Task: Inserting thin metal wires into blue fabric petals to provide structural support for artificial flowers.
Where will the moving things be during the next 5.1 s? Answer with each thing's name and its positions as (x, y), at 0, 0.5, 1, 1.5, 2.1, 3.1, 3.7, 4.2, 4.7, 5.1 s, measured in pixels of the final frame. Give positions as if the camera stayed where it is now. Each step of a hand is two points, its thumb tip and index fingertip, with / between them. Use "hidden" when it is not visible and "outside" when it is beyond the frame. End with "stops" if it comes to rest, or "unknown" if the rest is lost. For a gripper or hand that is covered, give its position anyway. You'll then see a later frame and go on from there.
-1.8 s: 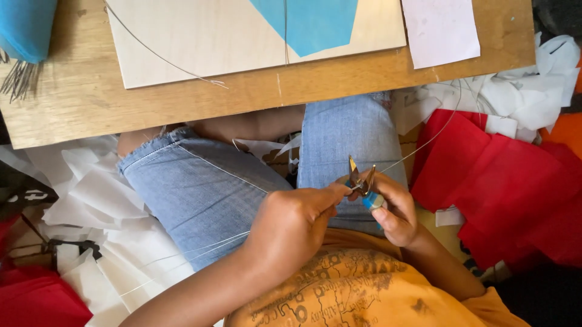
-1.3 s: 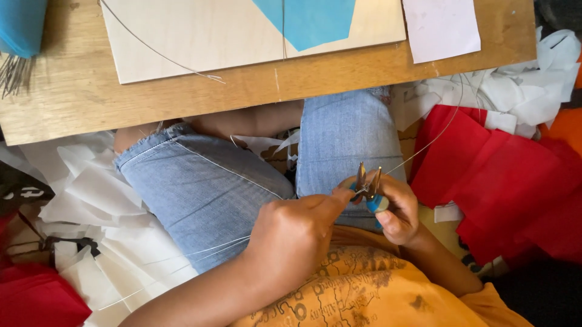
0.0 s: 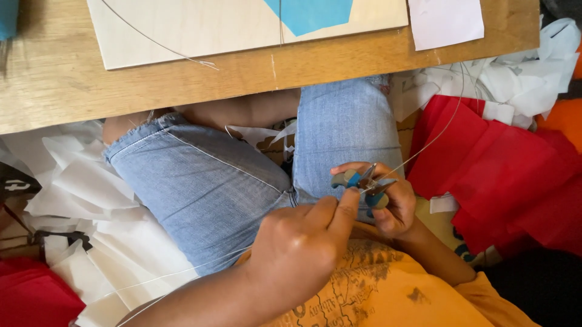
blue-handled needle-nose pliers: (367, 185) (363, 184) (362, 180) (350, 154) (387, 147) (395, 213) (575, 154) outside outside outside
long thin metal wire: (429, 144) (424, 142) (422, 131) hidden hidden (383, 188) (346, 123) (212, 122) (274, 97) (280, 130)
short thin metal wire: (182, 272) (161, 276) (150, 280) hidden hidden outside stops
short thin metal wire: (173, 291) (165, 290) (154, 294) hidden hidden outside stops
left hand: (334, 221)/(348, 185) (335, 220)/(344, 185) (329, 216)/(341, 180) (320, 164)/(331, 151) (309, 142)/(324, 135) (413, 172)/(420, 157) (333, 108)/(355, 116) outside outside (216, 36)/outside
right hand: (372, 208)/(360, 196) (369, 210)/(355, 194) (344, 201)/(354, 159) (327, 161)/(336, 154) (361, 156)/(357, 154) (374, 214)/(370, 175) (489, 152)/(521, 123) outside (281, 107)/(259, 83) (293, 134)/(276, 134)

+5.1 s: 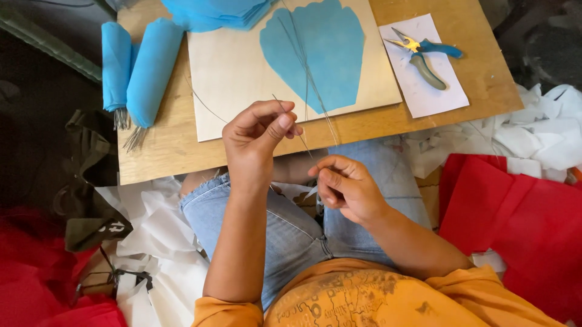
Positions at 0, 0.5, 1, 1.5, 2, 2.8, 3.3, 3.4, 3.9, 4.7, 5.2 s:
long thin metal wire: (314, 160) (314, 165) (312, 175) (317, 153) (325, 169) (333, 165) (320, 156) (318, 158) (308, 166) (317, 161) (311, 169)
left hand: (289, 117)/(288, 106) (276, 115)/(274, 108) (269, 94)/(268, 86) (302, 131)/(302, 129) (295, 123)/(296, 118) (328, 156)/(326, 150) (313, 137)/(309, 126) (303, 133)/(303, 124) (278, 126)/(286, 129) (304, 135)/(302, 125) (292, 127)/(296, 119)
right hand: (323, 169)/(313, 169) (327, 173)/(317, 176) (324, 186)/(318, 187) (333, 168)/(325, 168) (335, 184)/(329, 185) (336, 176)/(325, 177) (332, 168)/(317, 169) (328, 163)/(316, 168) (325, 175)/(313, 183) (326, 175)/(315, 178) (319, 186)/(307, 191)

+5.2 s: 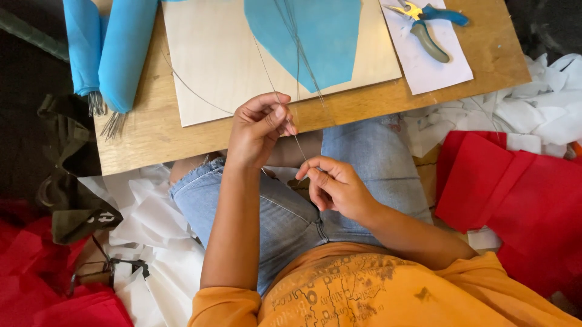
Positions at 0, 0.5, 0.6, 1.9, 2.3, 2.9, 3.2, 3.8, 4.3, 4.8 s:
long thin metal wire: (302, 153) (299, 155) (299, 156) (307, 130) (318, 135) (320, 140) (325, 143) (327, 133) (347, 80) (403, 48)
left hand: (280, 108)/(284, 99) (267, 99)/(271, 92) (268, 98)/(273, 90) (262, 29)/(263, 16) (310, 109)/(310, 99) (314, 119)/(314, 108) (324, 134)/(319, 110) (327, 129)/(320, 105) (367, 132)/(366, 117) (285, 23)/(292, 15)
right hand: (311, 171)/(300, 176) (314, 178)/(302, 183) (315, 177)/(303, 182) (340, 173)/(330, 176) (330, 152)/(319, 155) (337, 153)/(325, 156) (333, 148)/(321, 156) (344, 135)/(331, 133) (352, 80)/(350, 73) (400, 62)/(400, 56)

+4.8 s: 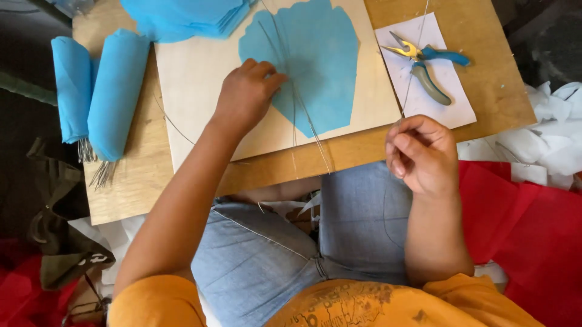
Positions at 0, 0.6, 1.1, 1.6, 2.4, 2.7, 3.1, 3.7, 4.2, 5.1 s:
long thin metal wire: (402, 123) (405, 126) (433, 158) (347, 202) (315, 221) (315, 229) (315, 232) (315, 240) (314, 243) (348, 295)
short thin metal wire: (289, 80) (288, 91) (275, 73) (331, 200) (309, 183) (314, 196) (315, 199) (315, 206) (315, 209) (335, 236)
left hand: (274, 86)/(281, 79) (273, 86)/(276, 83) (267, 62)/(265, 56) (336, 223)/(335, 216) (285, 193)/(284, 177) (284, 194)/(286, 183) (285, 198)/(289, 187) (272, 194)/(277, 184) (275, 202)/(279, 192) (305, 210)/(308, 200)
right hand: (399, 137)/(399, 131) (407, 140)/(406, 135) (439, 156)/(437, 151) (356, 191)/(354, 179) (328, 232)/(323, 226) (324, 235)/(320, 232) (322, 235)/(318, 236) (323, 241)/(321, 237) (322, 241)/(320, 237) (304, 208)/(303, 205)

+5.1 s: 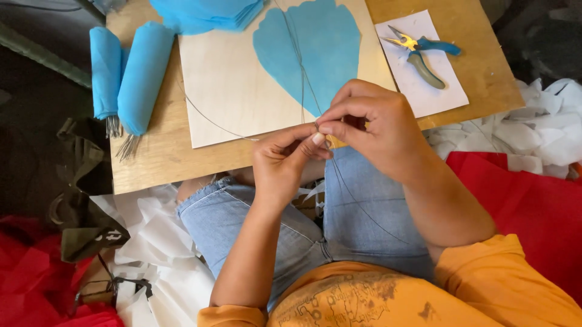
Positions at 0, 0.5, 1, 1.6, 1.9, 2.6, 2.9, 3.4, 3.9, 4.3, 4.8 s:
long thin metal wire: (355, 200) (358, 203) (370, 194) (355, 184) (357, 186) (347, 183) (347, 177) (321, 164) stops
short thin metal wire: (342, 191) (346, 189) (358, 178) (329, 152) (328, 150) (327, 123) (325, 120) (277, 114) (269, 111) (256, 117) (238, 134)
left hand: (320, 135)/(323, 128) (327, 132)/(329, 128) (342, 150)/(342, 143) (311, 129)/(309, 123) (314, 128)/(311, 123) (340, 164)/(337, 159) (341, 162)/(339, 156) (303, 145)/(301, 142) (299, 142)/(296, 140) (312, 149)/(305, 151) (293, 153)/(288, 154)
right hand: (322, 123)/(321, 120) (324, 127)/(323, 123) (324, 101)/(324, 96) (334, 147)/(329, 144) (331, 155)/(330, 153) (332, 135)/(327, 129) (329, 132)/(324, 126) (331, 165)/(324, 162) (323, 169)/(321, 165) (325, 167)/(323, 163) (331, 167)/(330, 168)

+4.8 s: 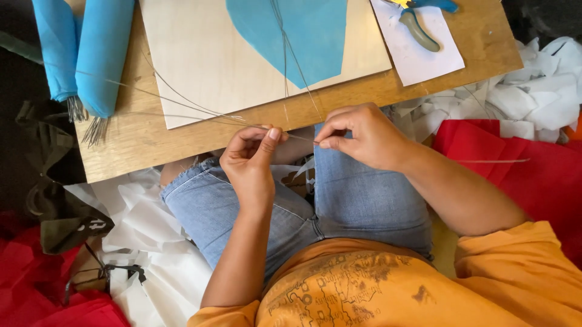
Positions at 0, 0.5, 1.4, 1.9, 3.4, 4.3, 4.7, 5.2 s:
blue-handled needle-nose pliers: (412, 7) (412, 7) (412, 7) (412, 7) outside (375, 91) (363, 105) (341, 108)
long thin metal wire: (307, 140) (309, 161) (324, 151) (328, 136) (308, 92) (320, 92) (324, 101) (350, 120)
short thin metal wire: (209, 111) (275, 162) hidden hidden (292, 125) (308, 112) (314, 119) (339, 133)
left hand: (276, 130)/(270, 132) (309, 178)/(310, 178) (316, 161)/(327, 156) (319, 152)/(327, 144) (284, 132)/(298, 120) (301, 124)/(312, 110) (310, 127)/(320, 113) (331, 143)/(343, 127)
right hand: (319, 145)/(318, 146) (316, 166)/(325, 170) (325, 144)/(337, 149) (339, 122)/(346, 123) (404, 27)/(426, 21) (408, 119)/(385, 123) (388, 141)/(372, 122) (367, 136)/(365, 148)

